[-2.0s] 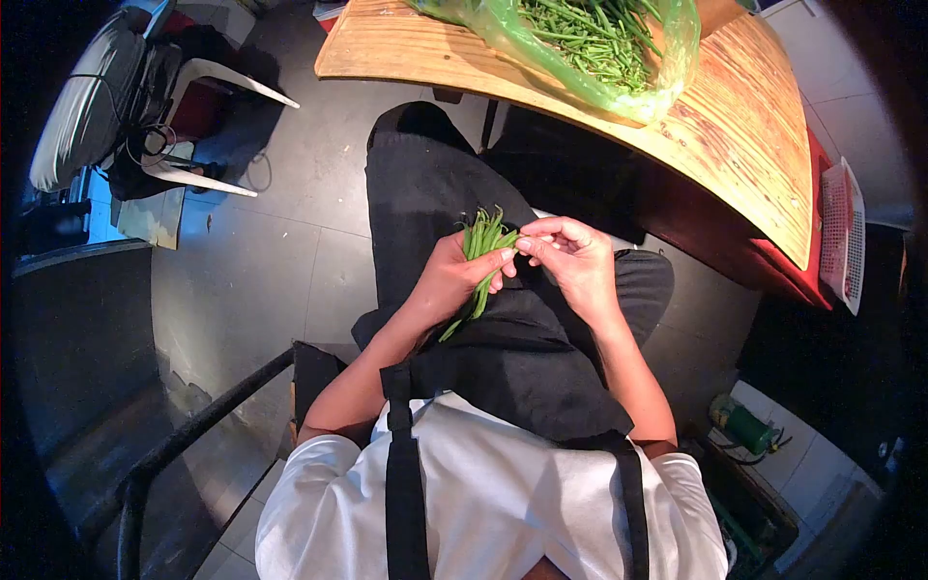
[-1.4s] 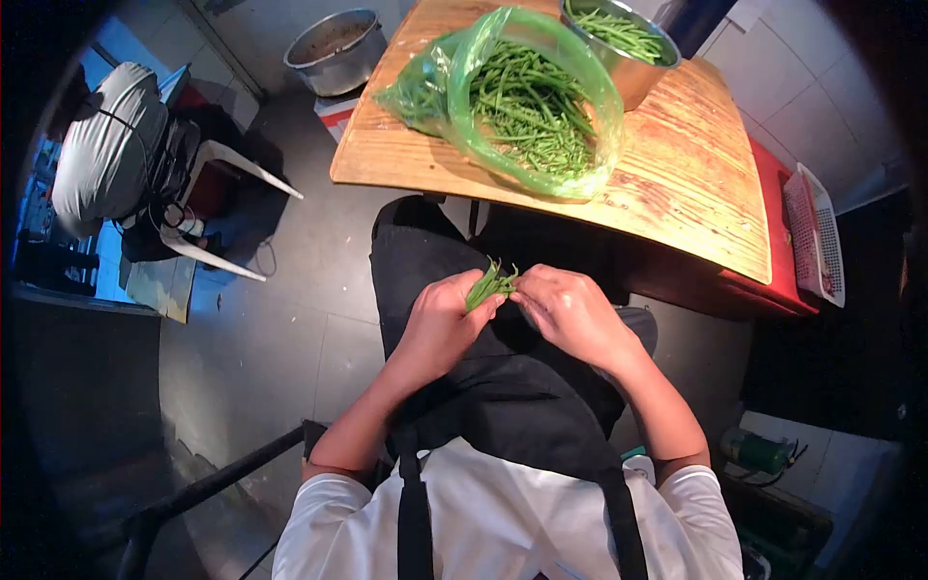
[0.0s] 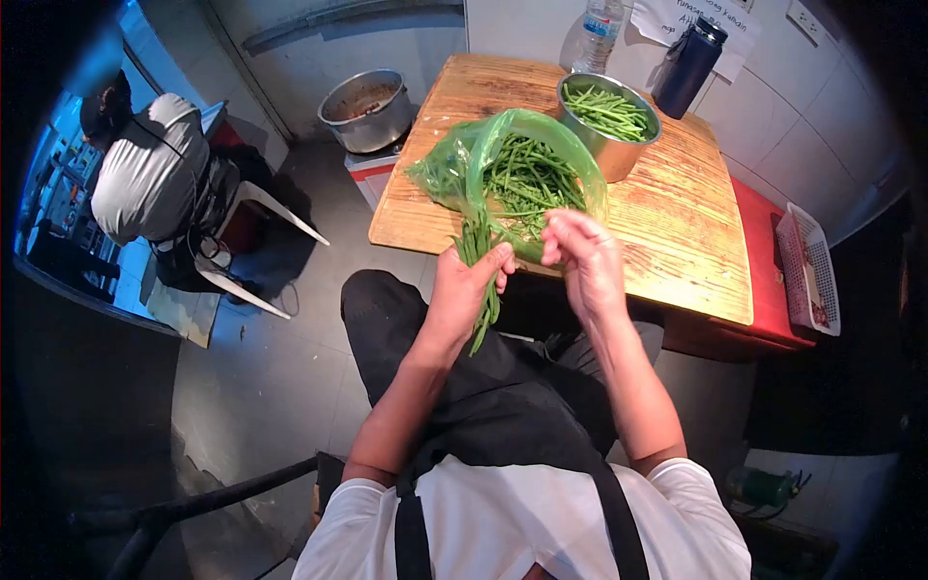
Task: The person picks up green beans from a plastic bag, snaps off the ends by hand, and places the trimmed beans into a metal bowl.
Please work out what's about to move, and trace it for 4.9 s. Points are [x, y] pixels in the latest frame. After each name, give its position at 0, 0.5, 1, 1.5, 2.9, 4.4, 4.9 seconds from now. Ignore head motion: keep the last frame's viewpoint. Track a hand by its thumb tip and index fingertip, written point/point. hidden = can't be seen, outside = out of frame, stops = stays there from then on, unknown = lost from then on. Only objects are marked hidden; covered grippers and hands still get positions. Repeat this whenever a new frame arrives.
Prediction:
bunch of green beans: [480, 268] [465, 261] [477, 262] [454, 265] [484, 268] [472, 267] [476, 267]
left hand: [506, 245]/[507, 248] [496, 244]/[496, 250] [509, 261]/[510, 264] [488, 256]/[483, 262] [514, 276]/[507, 286] [499, 257]/[504, 264] [502, 261]/[501, 266]
right hand: [558, 223]/[546, 217] [523, 220]/[523, 203] [519, 249]/[514, 253] [550, 192]/[553, 185] [540, 240]/[532, 248] [547, 189]/[545, 179] [496, 241]/[499, 238]

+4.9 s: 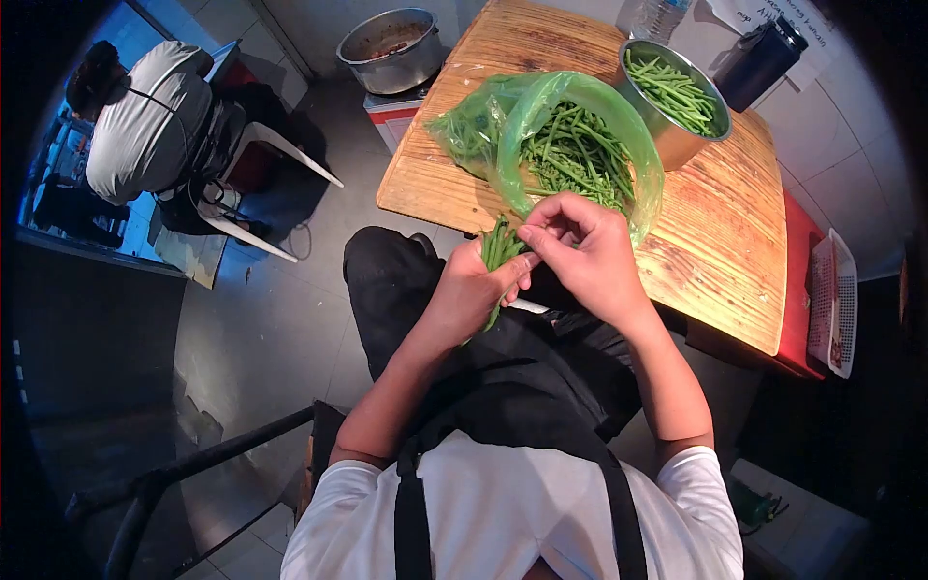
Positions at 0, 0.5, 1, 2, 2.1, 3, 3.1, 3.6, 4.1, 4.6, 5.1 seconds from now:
bunch of green beans: [499, 257] [497, 250] [506, 253] [487, 276] [485, 277] [497, 294] [498, 294] [505, 282] [493, 284] [504, 260] [519, 266]
left hand: [532, 254]/[529, 259] [526, 259]/[523, 267] [523, 260]/[523, 270] [516, 255]/[525, 261] [516, 260]/[526, 260] [531, 305]/[545, 301] [532, 304]/[545, 296] [535, 291]/[529, 301] [527, 292]/[539, 292] [522, 272]/[524, 275] [533, 277]/[532, 259]
right hand: [528, 233]/[531, 228] [521, 238]/[521, 224] [543, 236]/[536, 226] [608, 197]/[605, 181] [608, 192]/[609, 176] [516, 265]/[510, 270] [520, 264]/[515, 271] [536, 264]/[543, 254] [604, 185]/[597, 169] [538, 266]/[533, 245] [564, 222]/[581, 224]

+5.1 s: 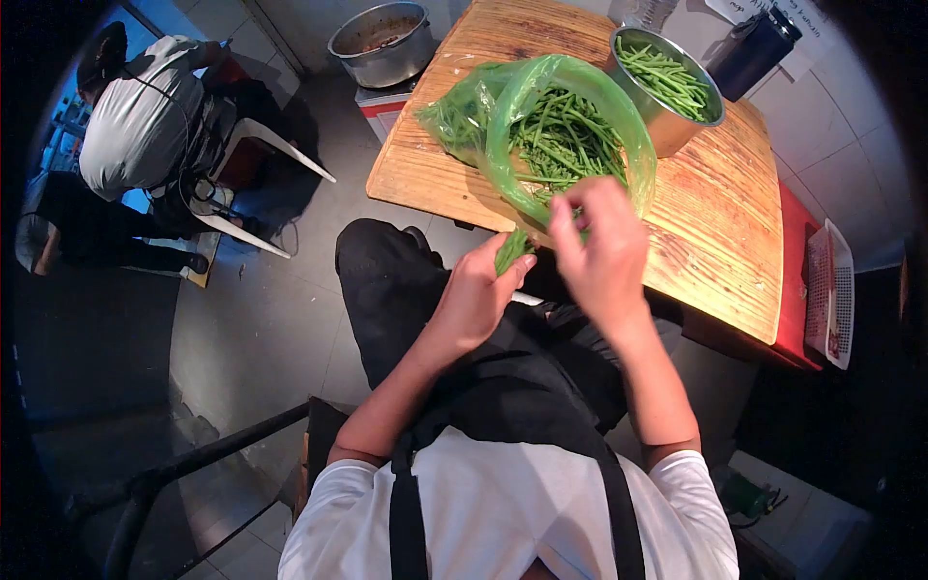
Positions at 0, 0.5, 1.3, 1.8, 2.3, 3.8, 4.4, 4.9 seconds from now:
bunch of green beans: [510, 252] [495, 247] [502, 244] [495, 262] [505, 268] [496, 268] [503, 264] [504, 242]
left hand: [525, 263]/[524, 246] [510, 264]/[524, 251] [509, 257]/[506, 222] [526, 264]/[536, 250] [531, 284]/[526, 277] [524, 271]/[524, 270] [528, 270]/[529, 250] [495, 257]/[501, 233]
right hand: [556, 205]/[573, 207] [515, 254]/[518, 227] [516, 262]/[518, 247] [581, 180]/[593, 169] [540, 254]/[535, 239] [533, 262]/[525, 243] [524, 248]/[519, 237] [533, 277]/[524, 259]

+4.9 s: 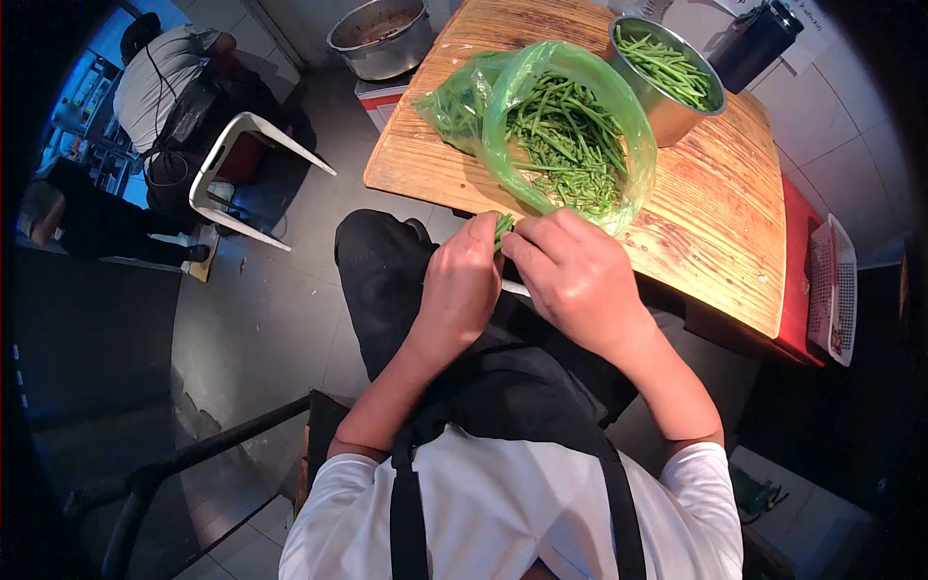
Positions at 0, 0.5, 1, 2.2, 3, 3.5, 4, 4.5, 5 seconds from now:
bunch of green beans: [502, 231] [496, 239] [466, 260] [477, 275] [462, 262] [434, 251] [471, 281] stops
left hand: [493, 246]/[499, 221] [489, 250]/[485, 227] [494, 249]/[496, 231] [467, 243]/[492, 215] [450, 228]/[458, 213] [414, 217]/[423, 201] [476, 257]/[482, 243] [484, 260]/[496, 252] [488, 266]/[489, 257]
right hand: [531, 265]/[520, 246] [524, 268]/[515, 249] [606, 171]/[602, 155] [502, 267]/[492, 286] [502, 301]/[494, 277] [516, 309]/[507, 292] [503, 273]/[509, 258] [493, 281]/[505, 276] [508, 254]/[514, 241]

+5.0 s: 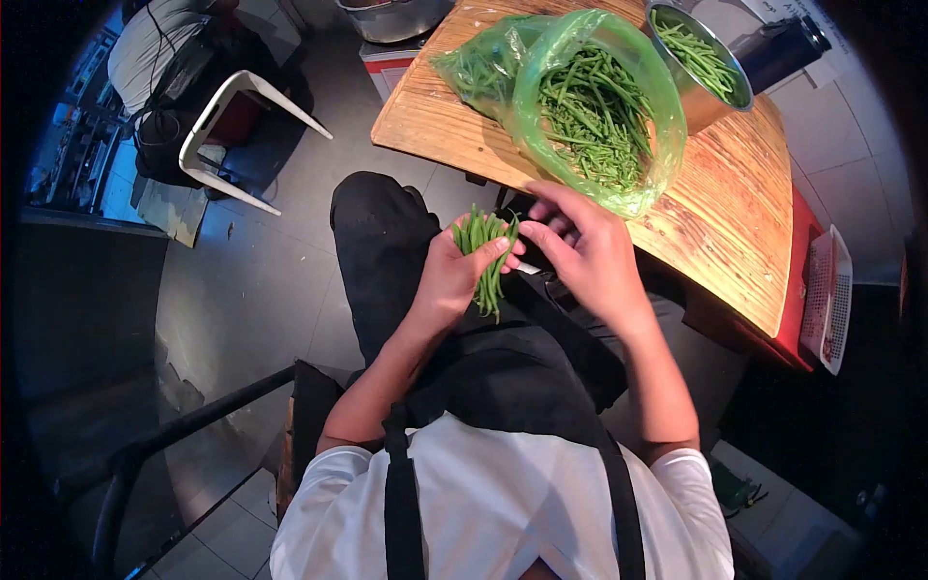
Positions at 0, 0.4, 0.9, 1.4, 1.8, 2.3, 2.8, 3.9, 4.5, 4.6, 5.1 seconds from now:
bunch of green beans: [484, 251] [494, 244] [490, 239] [493, 238] [491, 236] [474, 243] [484, 244] [472, 242] [456, 231] [455, 230] [468, 218]
left hand: [503, 236]/[504, 227] [509, 251]/[508, 250] [511, 241]/[510, 238] [521, 239]/[518, 226] [518, 233]/[515, 222] [493, 222]/[493, 204] [503, 222]/[501, 207] [484, 217]/[487, 206] [443, 192]/[452, 176] [444, 192]/[454, 175] [462, 181]/[471, 165]
right hand: [531, 225]/[537, 211] [536, 249]/[534, 240] [540, 231]/[531, 224] [575, 208]/[570, 199] [547, 236]/[542, 227] [611, 167]/[613, 157] [510, 249]/[514, 245] [527, 243]/[519, 243] [635, 127]/[640, 115] [632, 131]/[639, 126] [515, 240]/[517, 231]

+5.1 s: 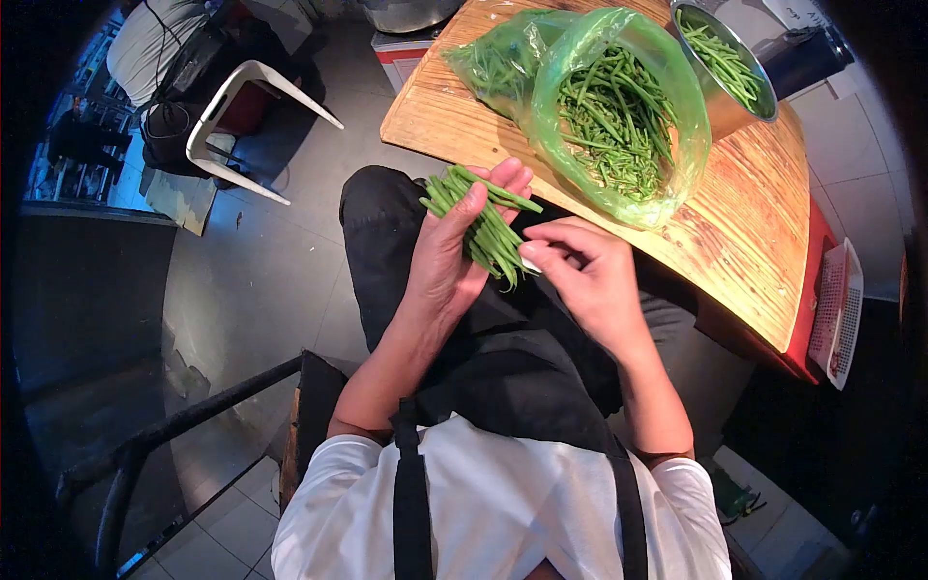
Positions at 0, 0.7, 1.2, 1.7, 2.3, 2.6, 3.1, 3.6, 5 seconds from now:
bunch of green beans: [480, 225] [490, 241] [468, 234] [476, 230] [496, 239] [474, 227] [467, 216] stops
left hand: [475, 186]/[485, 168] [481, 207]/[495, 191] [452, 199]/[462, 181] [457, 190]/[472, 172] [492, 203]/[504, 188] [463, 184]/[477, 172] [459, 175]/[467, 163] [455, 181]/[466, 170] [447, 171]/[466, 157]
right hand: [529, 249]/[532, 240] [535, 254]/[523, 259] [646, 219]/[618, 217] [540, 246]/[538, 231] [529, 246]/[520, 243] [645, 193]/[634, 191] [517, 264]/[534, 261] [533, 255]/[533, 251] [511, 254]/[512, 240]

